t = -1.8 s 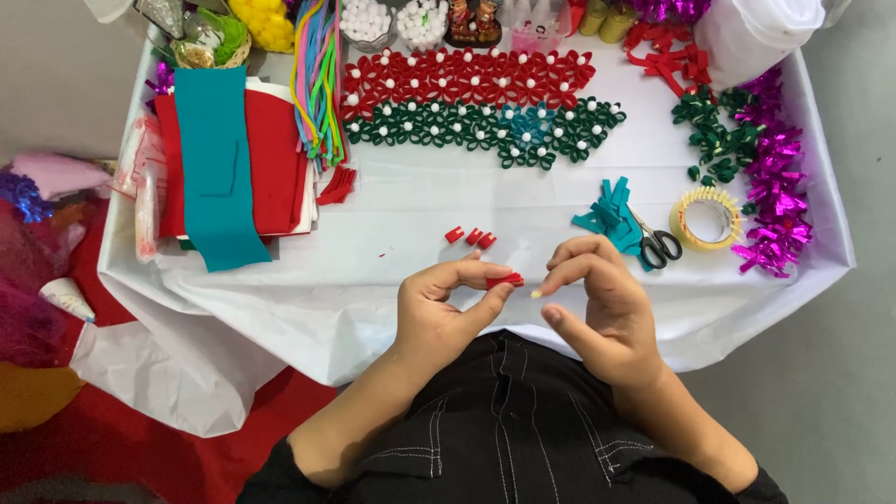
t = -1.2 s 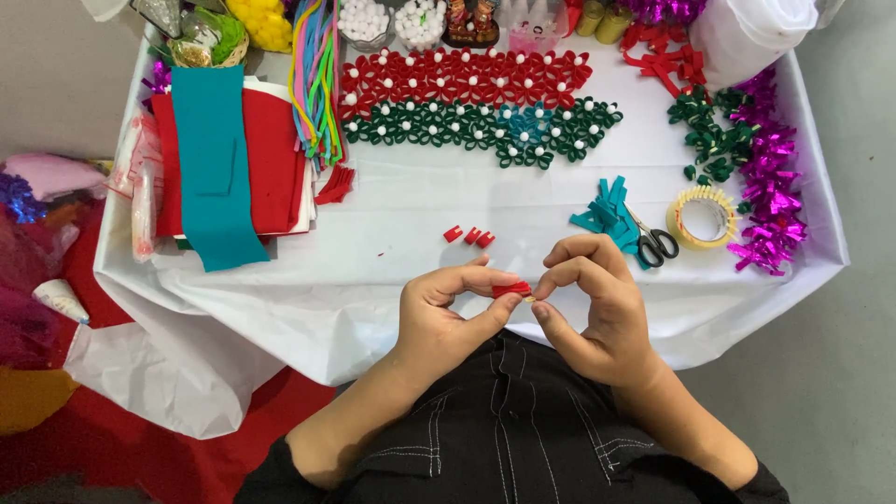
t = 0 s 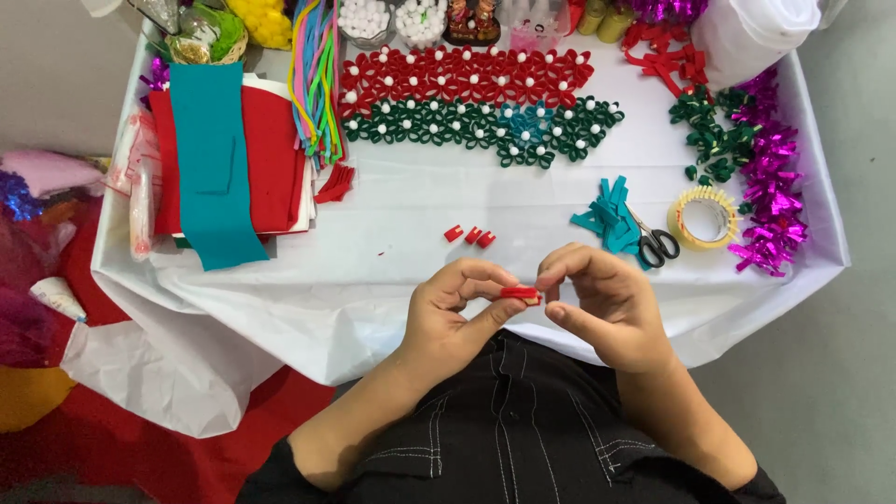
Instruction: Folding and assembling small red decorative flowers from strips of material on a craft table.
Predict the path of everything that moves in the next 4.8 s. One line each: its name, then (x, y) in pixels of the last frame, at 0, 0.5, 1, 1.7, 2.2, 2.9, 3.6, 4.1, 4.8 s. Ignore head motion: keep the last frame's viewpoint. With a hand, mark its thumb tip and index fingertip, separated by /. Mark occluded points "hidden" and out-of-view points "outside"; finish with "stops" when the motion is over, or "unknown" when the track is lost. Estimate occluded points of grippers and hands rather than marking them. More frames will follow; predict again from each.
red felt petal bunch (flower in progress): (519, 293) (529, 296) (511, 287) (520, 296) (524, 305) (527, 299) (511, 293) (407, 280) (385, 232)
left hand: (530, 303)/(524, 279) (529, 302)/(522, 286) (520, 295)/(506, 280) (515, 294)/(514, 280) (522, 304)/(519, 297) (540, 319)/(527, 290) (522, 299)/(517, 275) (405, 277)/(410, 271) (391, 232)/(381, 219)
right hand: (542, 309)/(545, 282) (528, 301)/(526, 279) (546, 290)/(560, 280) (519, 311)/(531, 297) (517, 314)/(530, 298) (530, 300)/(537, 288) (527, 295)/(531, 285) (754, 245)/(757, 258) (730, 234)/(726, 244)

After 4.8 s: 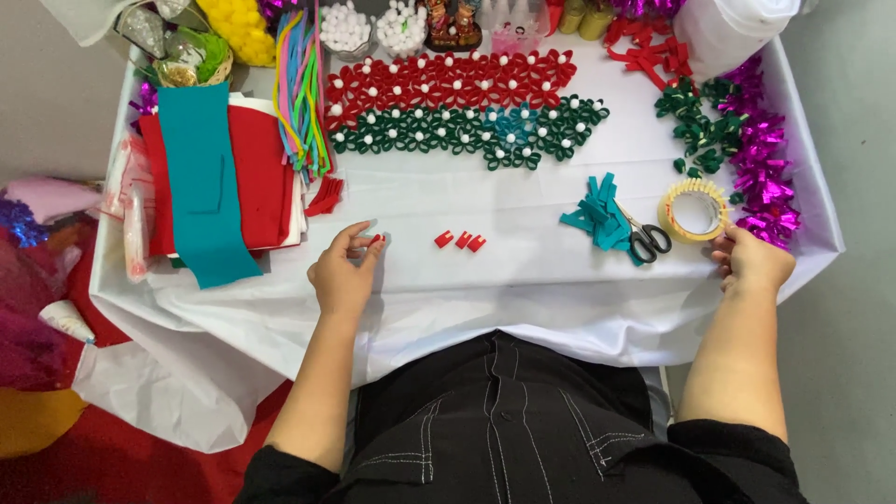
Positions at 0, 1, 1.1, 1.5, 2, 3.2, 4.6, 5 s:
red felt petal bunch (flower in progress): (377, 239) (458, 246) (477, 261) (499, 296) (501, 300) (469, 281) (483, 282) (490, 290)
folded red felt petal: (476, 244) (476, 244) (476, 244) (476, 244) (476, 244) (476, 244) (500, 310) (503, 314)
small piece of yellowish tape: hidden (543, 253) (516, 286) (519, 303) hidden hidden hidden hidden
left hand: (382, 239)/(372, 226) (458, 252)/(459, 239) (489, 269)/(487, 251) (512, 308)/(508, 284) (514, 313)/(506, 290) (482, 287)/(475, 269) (498, 289)/(488, 269) (499, 292)/(493, 274)
right hand: (725, 223)/(722, 234) (548, 267)/(552, 256) (524, 290)/(528, 282) (519, 301)/(531, 299) (516, 297)/(530, 297) (528, 277)/(522, 257) (502, 312)/(531, 301) (502, 309)/(547, 301)

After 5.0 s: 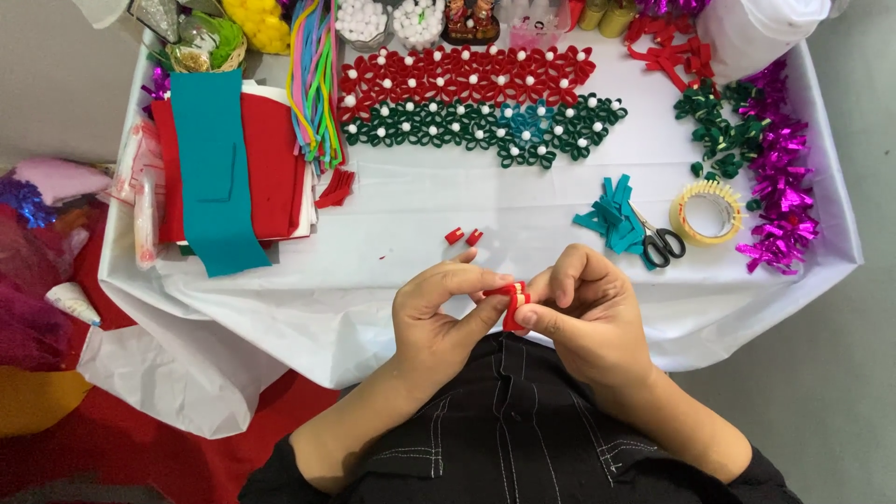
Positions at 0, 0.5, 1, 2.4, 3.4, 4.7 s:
red felt petal bunch (flower in progress): (504, 291) (508, 301) (499, 297) (529, 314) (528, 322) (511, 306)
left hand: (513, 294)/(507, 275) (511, 299)/(505, 280) (503, 292)/(496, 275) (536, 332)/(525, 296) (530, 334)/(517, 308) (519, 326)/(512, 283)
right hand: (515, 311)/(561, 303) (513, 317)/(562, 309) (502, 308)/(553, 300) (526, 326)/(531, 305) (526, 322)/(525, 310) (517, 316)/(525, 290)

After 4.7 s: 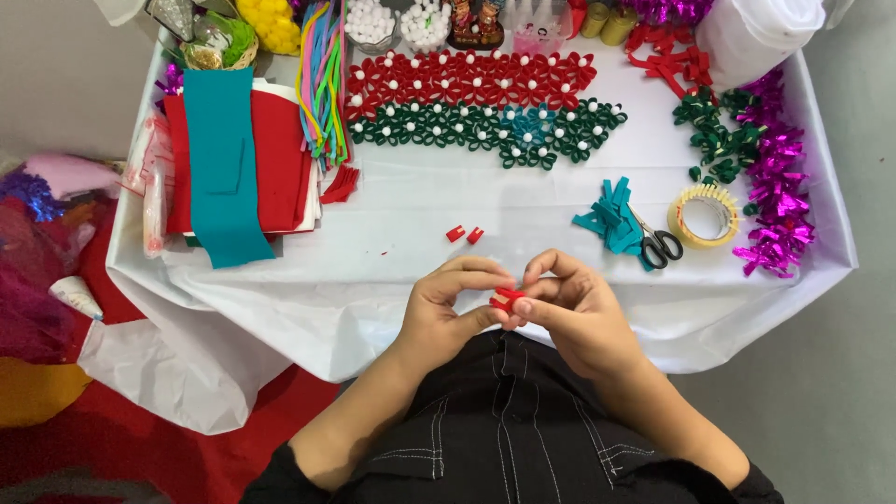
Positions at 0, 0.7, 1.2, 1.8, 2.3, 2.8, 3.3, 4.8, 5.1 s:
red felt petal bunch (flower in progress): (507, 300) (427, 258) (436, 263) (447, 268) (450, 254) (505, 269) (509, 279) (498, 278) (494, 274)
left hand: (513, 318)/(508, 277) (415, 257)/(423, 241) (425, 260)/(431, 250) (446, 266)/(444, 260) (448, 260)/(453, 245) (515, 279)/(513, 260) (520, 292)/(515, 267) (518, 296)/(502, 262) (505, 289)/(496, 259)
right hand: (513, 309)/(520, 285) (753, 227)/(758, 224) (735, 227)/(734, 236) (730, 224)/(729, 235) (724, 205)/(720, 203) (529, 282)/(535, 276) (525, 282)/(539, 281) (523, 293)/(512, 273) (515, 296)/(507, 271)

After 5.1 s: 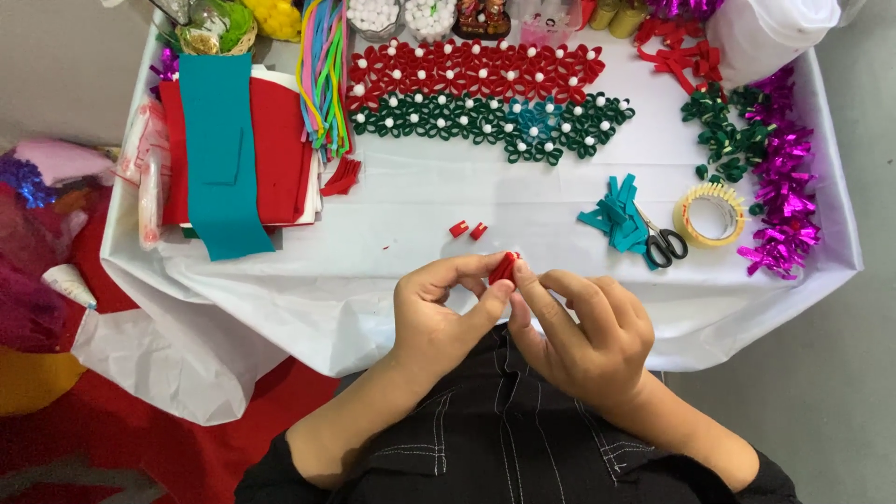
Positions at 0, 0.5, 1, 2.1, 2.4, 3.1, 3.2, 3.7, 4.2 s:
red felt petal bunch (flower in progress): (503, 270) (542, 311) (535, 330) (464, 289) (464, 290) (510, 326) (517, 333) (519, 342) (512, 326)
folded red felt petal: (479, 231) (479, 231) (479, 231) (479, 231) (476, 230) (529, 277) (512, 308) (525, 324) (519, 316)
left hand: (513, 285)/(504, 255) (524, 300)/(521, 281) (527, 324)/(520, 306) (452, 289)/(455, 287) (444, 295)/(452, 294) (485, 330)/(495, 334) (491, 339)/(500, 337) (494, 338)/(500, 336) (506, 349)/(499, 320)
right hand: (524, 293)/(516, 268) (538, 295)/(542, 286) (534, 342)/(531, 310) (505, 243)/(512, 211) (466, 240)/(477, 222) (534, 284)/(538, 269) (530, 309)/(525, 304) (544, 327)/(550, 333) (540, 333)/(552, 334)

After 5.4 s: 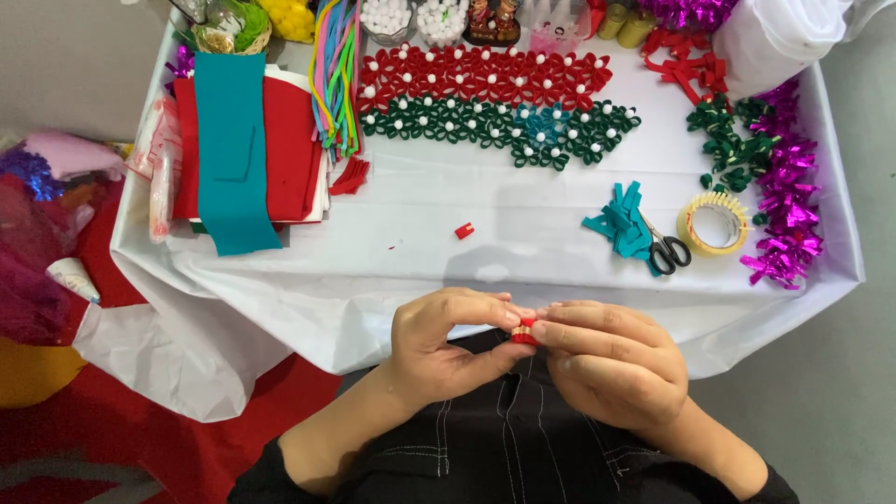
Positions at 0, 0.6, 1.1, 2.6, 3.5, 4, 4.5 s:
red felt petal bunch (flower in progress): (524, 332) (543, 326) (534, 322) (530, 297) (468, 295) (407, 274) (396, 272)
left hand: (532, 348)/(512, 322) (523, 342)/(525, 296) (523, 337)/(522, 309) (526, 314)/(518, 286) (464, 303)/(465, 284) (397, 278)/(405, 260) (381, 274)/(397, 262)
right hand: (554, 353)/(569, 367) (555, 343)/(604, 334) (544, 337)/(595, 317) (529, 316)/(539, 263) (540, 297)/(565, 268) (744, 216)/(734, 227) (756, 219)/(742, 224)

